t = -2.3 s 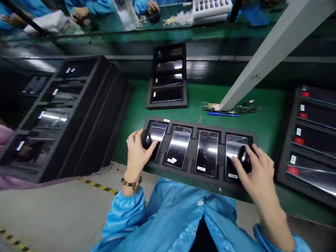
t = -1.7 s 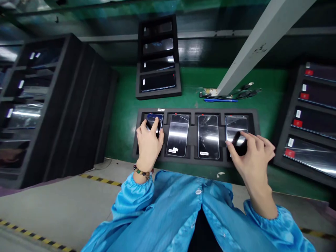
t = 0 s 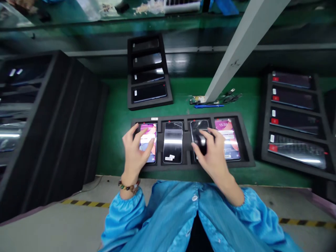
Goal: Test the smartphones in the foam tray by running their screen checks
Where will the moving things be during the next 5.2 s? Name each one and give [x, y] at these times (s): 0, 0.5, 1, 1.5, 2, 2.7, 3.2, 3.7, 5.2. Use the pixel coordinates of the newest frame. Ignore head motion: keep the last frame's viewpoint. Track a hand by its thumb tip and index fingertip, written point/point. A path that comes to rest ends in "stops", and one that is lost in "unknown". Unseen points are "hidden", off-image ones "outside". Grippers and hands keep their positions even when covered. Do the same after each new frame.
smartphone: [149, 143] [149, 143] [149, 143] [149, 143] [150, 138] [148, 145] [147, 149] [144, 154] [146, 152]
smartphone: [201, 140] [202, 140] [202, 140] [202, 140] [202, 140] [202, 140] [201, 139] [199, 140] [203, 149]
smartphone: [228, 139] [228, 139] [228, 139] [228, 139] [227, 136] [229, 140] [232, 145] stops
left hand: [151, 140]/[148, 129] [141, 143]/[142, 133] [141, 142]/[145, 137] [140, 137]/[138, 129] [159, 143]/[150, 128] [151, 146]/[146, 130] [153, 141]/[146, 126] [136, 139]/[128, 129] [192, 165]/[192, 147]
right hand: [199, 143]/[201, 131] [230, 144]/[230, 130] [233, 134]/[232, 121] [245, 136]/[243, 126] [221, 142]/[231, 127] [223, 140]/[230, 130] [197, 143]/[202, 131] [197, 143]/[198, 133] [249, 157]/[240, 147]

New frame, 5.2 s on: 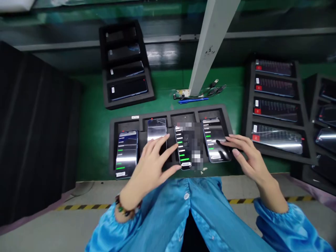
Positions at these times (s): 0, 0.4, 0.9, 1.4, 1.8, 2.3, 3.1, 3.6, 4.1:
left hand: [175, 163]/[175, 145] [186, 174]/[183, 151] [185, 170]/[183, 148] [138, 153]/[128, 137] [116, 156]/[109, 145] [117, 161]/[124, 155] [117, 156]/[121, 147] [111, 158]/[117, 150] [116, 157]/[122, 150]
right hand: [232, 151]/[224, 141] [235, 152]/[227, 141] [234, 148]/[225, 136] [228, 143]/[219, 131] [199, 145]/[188, 134] [202, 142]/[192, 130] [220, 133]/[211, 120] [229, 124]/[221, 113] [228, 125]/[222, 114]

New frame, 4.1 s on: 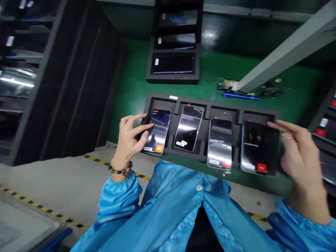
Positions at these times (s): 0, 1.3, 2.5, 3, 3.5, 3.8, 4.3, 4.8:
short black adapter cable: hidden [263, 86] [263, 86] [259, 87] outside [268, 221] [222, 175] [219, 172]
left hand: [147, 131]/[153, 126] [272, 154]/[270, 143] [284, 130]/[261, 132] [242, 90]/[236, 91] outside [285, 234]/[294, 239] [234, 127]/[228, 117] [237, 123]/[228, 120]

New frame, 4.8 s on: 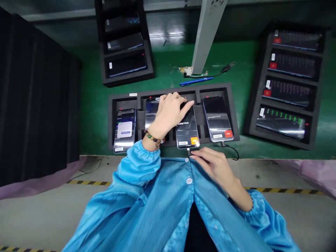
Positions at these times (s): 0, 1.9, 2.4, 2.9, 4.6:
short black adapter cable: [216, 74] [216, 74] [216, 74] [216, 74] [171, 162]
left hand: [193, 103]/[188, 104] [124, 131]/[110, 116] [117, 122]/[115, 110] [124, 122]/[114, 107] [105, 119]/[119, 111]

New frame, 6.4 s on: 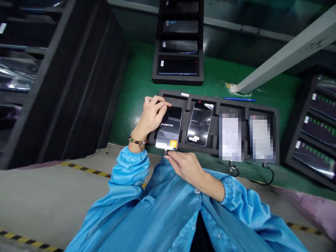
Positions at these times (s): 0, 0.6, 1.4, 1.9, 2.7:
smartphone: [170, 127] [168, 126] [190, 122] stops
short black adapter cable: [169, 154] [166, 153] [198, 151] stops
left hand: [167, 105]/[172, 106] [167, 105]/[173, 106] [222, 155]/[235, 151] [233, 156]/[242, 148] [230, 142]/[236, 131]
right hand: [166, 158]/[169, 160] [161, 155]/[168, 158] [282, 172]/[284, 163] [293, 159]/[286, 148] [295, 157]/[284, 144]

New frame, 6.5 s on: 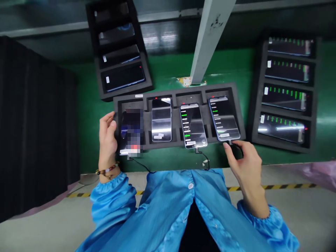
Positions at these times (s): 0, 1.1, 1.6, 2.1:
short black adapter cable: [236, 148] hidden [241, 190] [252, 52]
short black adapter cable: [206, 159] [201, 156] [237, 182] [254, 50]
right hand: [227, 147]/[232, 144] [193, 152]/[197, 153] [248, 172]/[249, 188] [235, 79]/[236, 72]

